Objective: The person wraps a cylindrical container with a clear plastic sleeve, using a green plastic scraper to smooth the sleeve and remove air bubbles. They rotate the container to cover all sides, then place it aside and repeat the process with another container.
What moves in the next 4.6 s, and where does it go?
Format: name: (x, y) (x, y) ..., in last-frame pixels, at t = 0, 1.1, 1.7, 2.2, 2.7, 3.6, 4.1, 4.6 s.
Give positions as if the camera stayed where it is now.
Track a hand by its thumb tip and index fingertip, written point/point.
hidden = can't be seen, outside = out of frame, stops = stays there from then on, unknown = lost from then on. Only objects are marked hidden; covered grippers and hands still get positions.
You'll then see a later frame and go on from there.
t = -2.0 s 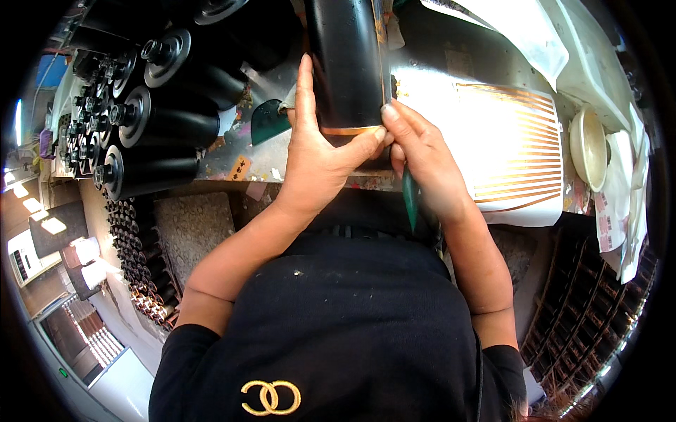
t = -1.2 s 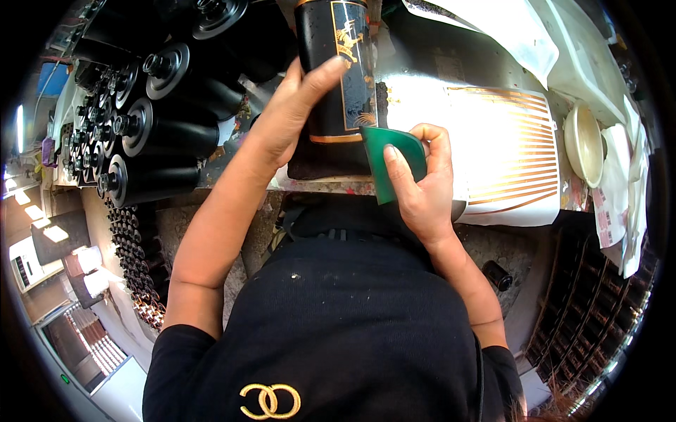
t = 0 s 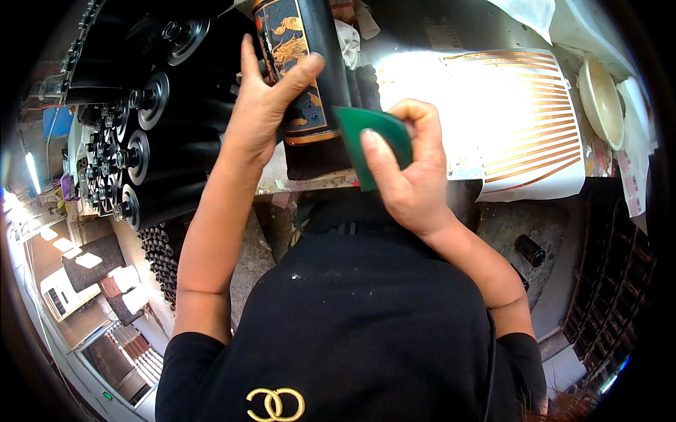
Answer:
black bottle with gold label and bands: (301, 69) (300, 70) (297, 70) (295, 70) (307, 104) (524, 246) (525, 244) hidden
green plastic scraper: (372, 143) (369, 141) (366, 140) (366, 138) (479, 197) (507, 248) (525, 248) (560, 247)
left hand: (317, 66)/(268, 41) (308, 71)/(288, 45) (295, 72)/(285, 49) (270, 59)/(294, 55) (345, 198)/(326, 54) (365, 82)/(358, 35) unknown
right hand: (367, 138)/(388, 116) (365, 134)/(384, 113) (363, 134)/(387, 111) (361, 132)/(386, 110) (511, 93)/(465, 63) (523, 241)/(527, 246) (531, 243)/(533, 246) (591, 231)/(595, 219)

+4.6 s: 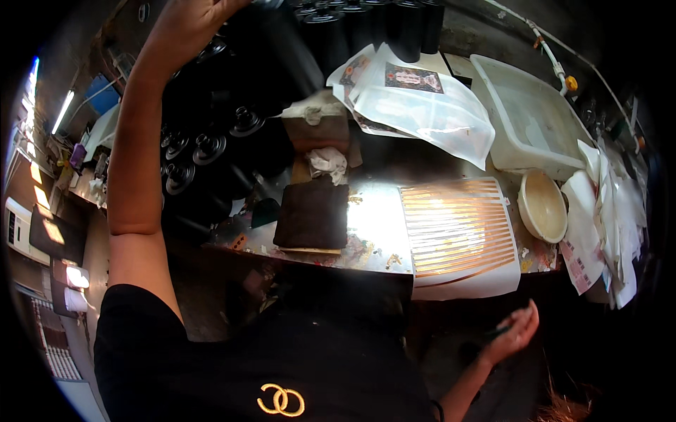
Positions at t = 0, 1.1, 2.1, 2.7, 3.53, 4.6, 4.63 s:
green plastic scraper: (496, 332) (441, 195) (366, 206) (364, 212) (367, 235) hidden hidden
black cylindrical bottle: (283, 47) (314, 175) stops
clear sleeve with gold print: (413, 78) (413, 78) (354, 142) (322, 185) stops
left hand: outside (327, 234)/(309, 170) (311, 165)/(315, 156) (302, 151)/(305, 147) (292, 199)/(299, 172) (310, 201)/(294, 145) (311, 200)/(294, 145)
right hand: (528, 311)/(533, 301) (408, 162)/(414, 122) (353, 143)/(343, 135) (337, 161)/(345, 167) (331, 196)/(336, 199) (328, 193)/(339, 146) (328, 192)/(338, 145)

